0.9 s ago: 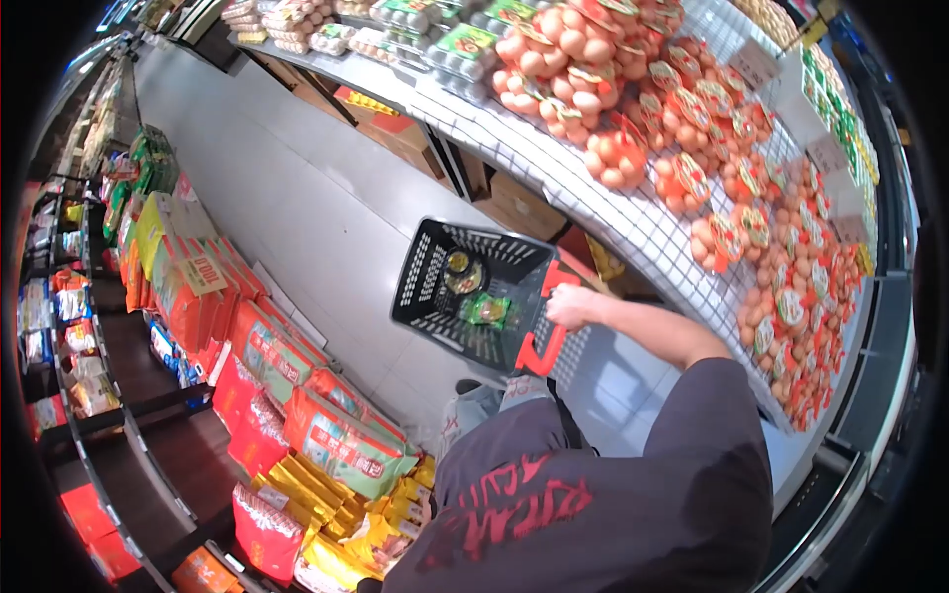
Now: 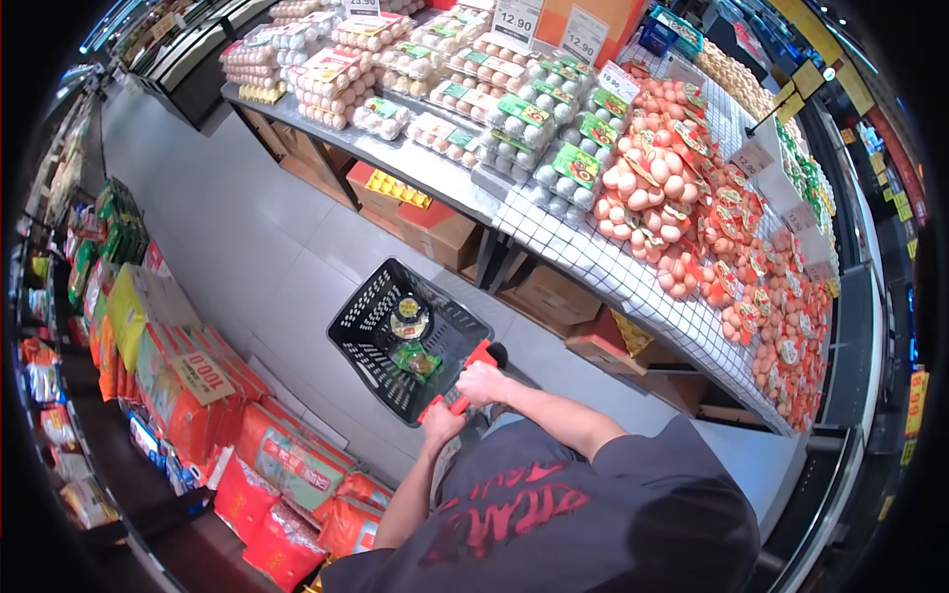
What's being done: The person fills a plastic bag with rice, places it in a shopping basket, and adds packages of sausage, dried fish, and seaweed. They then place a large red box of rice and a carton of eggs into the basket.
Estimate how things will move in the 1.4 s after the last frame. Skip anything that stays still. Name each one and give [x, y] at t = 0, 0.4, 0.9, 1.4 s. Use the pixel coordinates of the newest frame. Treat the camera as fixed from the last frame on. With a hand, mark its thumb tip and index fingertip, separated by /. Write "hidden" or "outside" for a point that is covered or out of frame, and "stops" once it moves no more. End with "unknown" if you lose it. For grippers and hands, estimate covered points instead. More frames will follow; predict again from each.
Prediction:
black shopping basket with red handle: [408, 339] [370, 282] [342, 253] [290, 239]
left hand: [464, 410]/[452, 410] [401, 363]/[394, 365] [380, 322]/[370, 327] [319, 287]/[317, 290]
right hand: [475, 397]/[475, 390] [414, 348]/[414, 341] [387, 310]/[384, 304] [341, 206]/[355, 188]

